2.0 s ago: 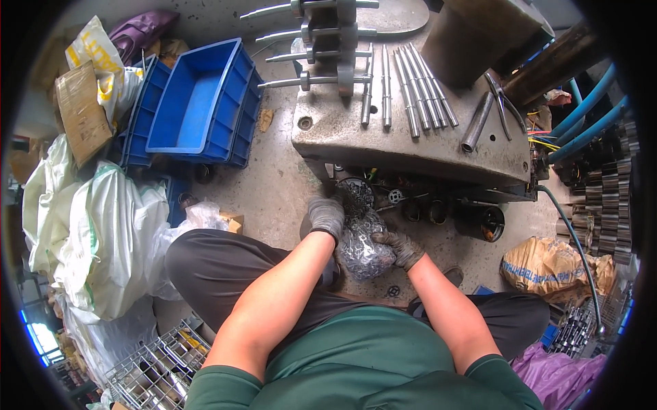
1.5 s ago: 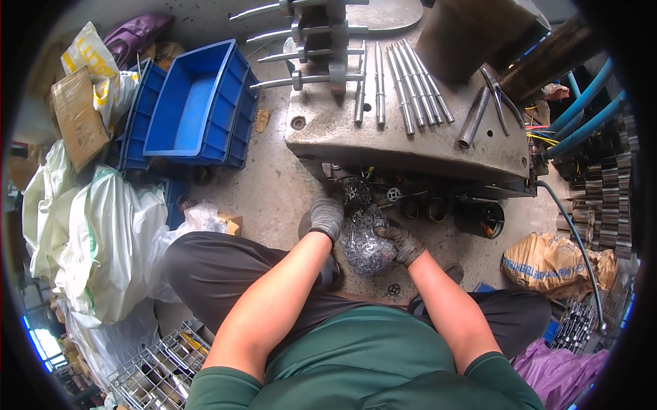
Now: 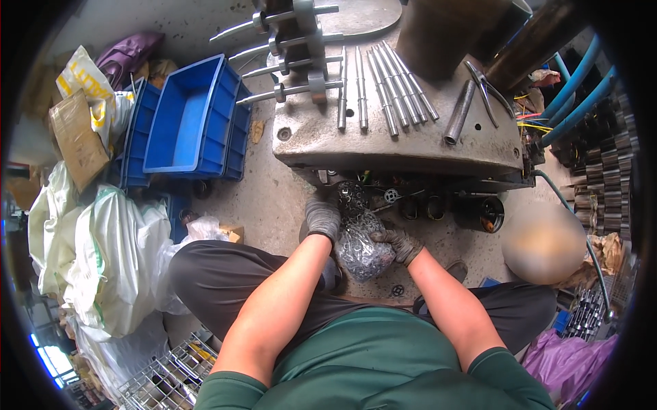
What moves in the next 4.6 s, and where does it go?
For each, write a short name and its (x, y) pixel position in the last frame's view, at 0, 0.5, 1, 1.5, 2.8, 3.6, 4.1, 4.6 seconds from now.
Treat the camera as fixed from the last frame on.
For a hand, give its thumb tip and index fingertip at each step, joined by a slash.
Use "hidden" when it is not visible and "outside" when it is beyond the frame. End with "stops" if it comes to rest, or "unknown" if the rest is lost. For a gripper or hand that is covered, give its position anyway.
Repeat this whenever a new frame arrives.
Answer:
clear plastic bag of circlips: (363, 249) (364, 244) (363, 244) (365, 244) (362, 245) (363, 240) stops
left hand: (335, 189)/(337, 186) (334, 194)/(334, 195) (351, 201)/(355, 201) (341, 199)/(342, 199) (341, 201)/(339, 189) (336, 200)/(340, 198) (348, 200)/(349, 198) (351, 203)/(352, 187)
right hand: (372, 236)/(359, 225) (376, 228)/(362, 213) (369, 236)/(357, 216) (370, 237)/(358, 214) (364, 235)/(355, 216) (368, 229)/(358, 210) (362, 220)/(362, 197) (360, 225)/(367, 191)

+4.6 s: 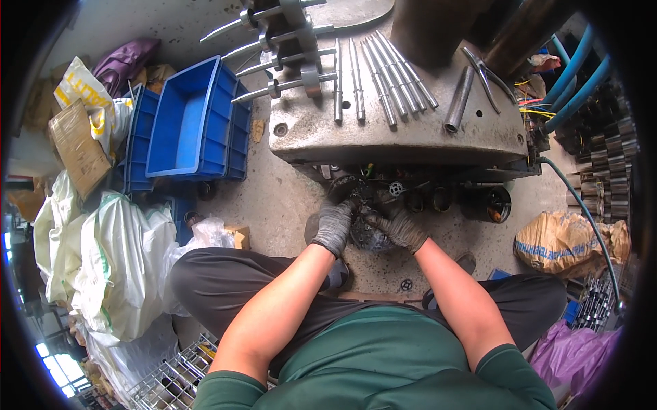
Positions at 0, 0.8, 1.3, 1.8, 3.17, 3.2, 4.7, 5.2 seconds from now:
clear plastic bag of circlips: (370, 231) (371, 228) (377, 226) (385, 224) (405, 239) (405, 239) (440, 208) (444, 210)
left hand: (355, 197)/(356, 181) (341, 188)/(341, 183) (341, 189)/(346, 184) (350, 190)/(356, 196) (396, 241)/(387, 238) (395, 239)/(386, 236) (349, 191)/(353, 187) (338, 195)/(338, 184)
right hand: (365, 220)/(371, 185) (373, 216)/(367, 209) (381, 216)/(375, 207) (397, 211)/(390, 203) (417, 236)/(429, 223) (417, 234)/(429, 222) (460, 198)/(453, 199) (429, 218)/(437, 204)

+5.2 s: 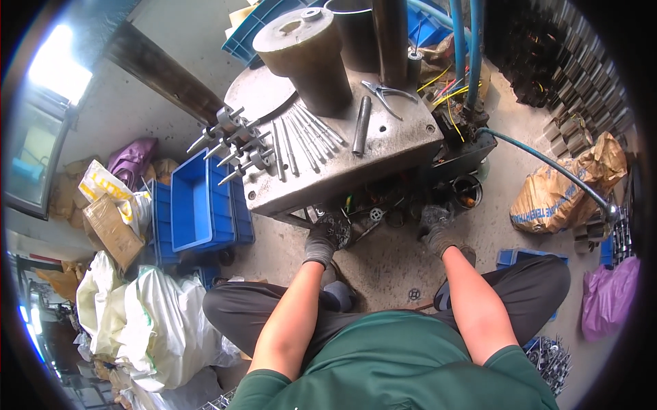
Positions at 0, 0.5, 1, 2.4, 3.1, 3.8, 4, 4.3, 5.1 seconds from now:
metal circlip pliers: (381, 92) (381, 92) (381, 92) (394, 95) (427, 88) (443, 98) (429, 86) (433, 108) (438, 162)
left hand: (337, 231)/(336, 222) (353, 224)/(348, 213) (334, 218)/(337, 219) (351, 225)/(348, 216) (349, 223)/(345, 215) (334, 218)/(334, 218) (333, 216)/(336, 221) (339, 207)/(344, 207) (377, 173)/(388, 172)
right hand: (423, 229)/(427, 215) (441, 241)/(438, 219) (437, 200)/(432, 186) (398, 111)/(402, 87) (443, 80)/(428, 84) (472, 96)/(433, 90) (464, 87)/(423, 78) (459, 116)/(434, 112) (428, 176)/(424, 163)

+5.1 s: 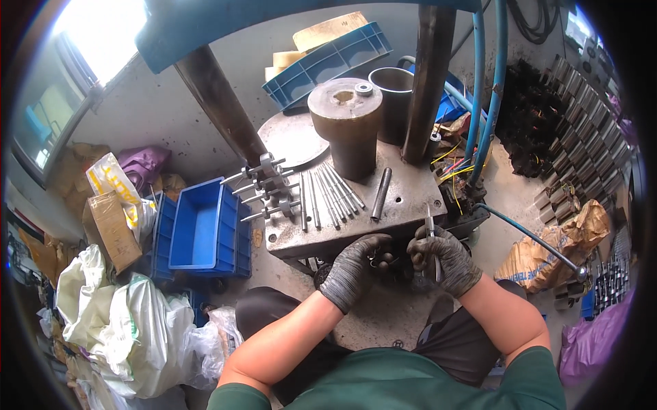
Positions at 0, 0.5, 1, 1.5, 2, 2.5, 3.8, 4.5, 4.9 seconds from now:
metal circlip pliers: (431, 234) (421, 227) (415, 228) (410, 233) (411, 233) (419, 224) (381, 243) (324, 182) (316, 174)
handful of small circlips: (374, 256) (389, 253) (392, 249) (389, 263) (384, 262) hidden (354, 251) hidden hidden
left hand: (377, 239)/(385, 238) (386, 242)/(391, 241) (386, 245)/(391, 241) (389, 249)/(393, 245) (384, 251)/(391, 244) (375, 234)/(379, 238) (351, 231)/(356, 233) (391, 261)/(393, 257) (390, 262)/(392, 260)
right hand: (421, 245)/(418, 233) (409, 237)/(407, 224) (401, 243)/(402, 213) (398, 255)/(396, 220) (398, 253)/(396, 218) (418, 225)/(408, 217) (405, 258)/(385, 232) (325, 201)/(316, 178) (320, 194)/(310, 168)

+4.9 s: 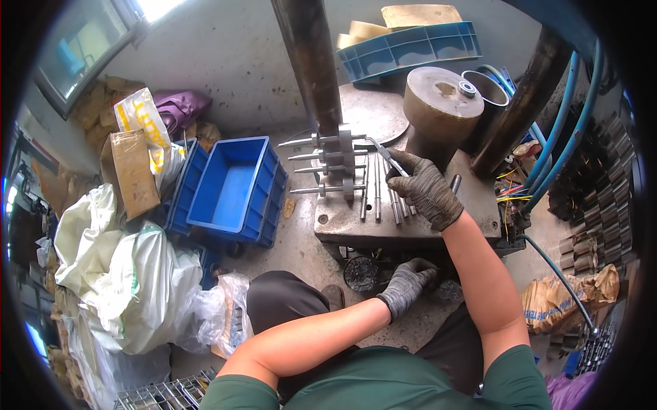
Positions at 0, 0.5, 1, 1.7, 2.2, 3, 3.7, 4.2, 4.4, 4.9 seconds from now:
metal circlip pliers: (390, 161) (386, 162) (441, 182) (437, 232) (439, 214) (391, 174) (397, 176) (434, 221) (433, 228) (427, 230)
left hand: (435, 272)/(436, 270) (436, 272)/(439, 268) (415, 231)/(416, 234) (405, 220)/(404, 219) (404, 232)/(409, 231) (431, 272)/(434, 270) (436, 266)/(437, 263) (396, 216)/(396, 216) (395, 216)/(396, 215) (391, 218)/(393, 219)
right hand: (391, 184)/(384, 152) (380, 183)/(378, 154) (450, 222)/(431, 173) (458, 245)/(444, 221) (442, 230)/(436, 201) (391, 192)/(386, 171) (404, 178)/(391, 180) (453, 250)/(442, 210) (459, 245)/(443, 219) (451, 241)/(434, 221)

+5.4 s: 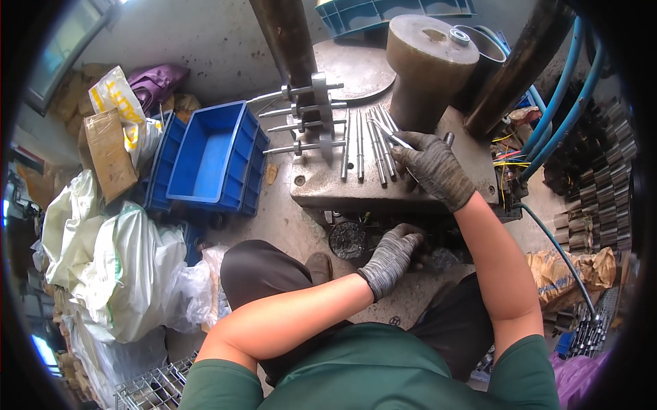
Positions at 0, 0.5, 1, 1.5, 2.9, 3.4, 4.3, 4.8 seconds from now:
metal circlip pliers: (394, 139) (368, 133) (364, 130) (362, 131) (361, 132) (360, 132) (482, 169) (480, 192)
left hand: (421, 235)/(424, 234) (426, 248)/(430, 246) (424, 251)/(431, 249) (416, 252)/(424, 250) (414, 253)/(421, 251) (414, 254)/(421, 251) (354, 227)/(358, 226) (349, 220)/(350, 219)
right hand: (392, 153)/(390, 139) (371, 138)/(369, 140) (368, 136)/(367, 143) (366, 136)/(365, 143) (365, 138)/(373, 158) (365, 139)/(371, 146) (487, 201)/(478, 171) (483, 219)/(489, 185)

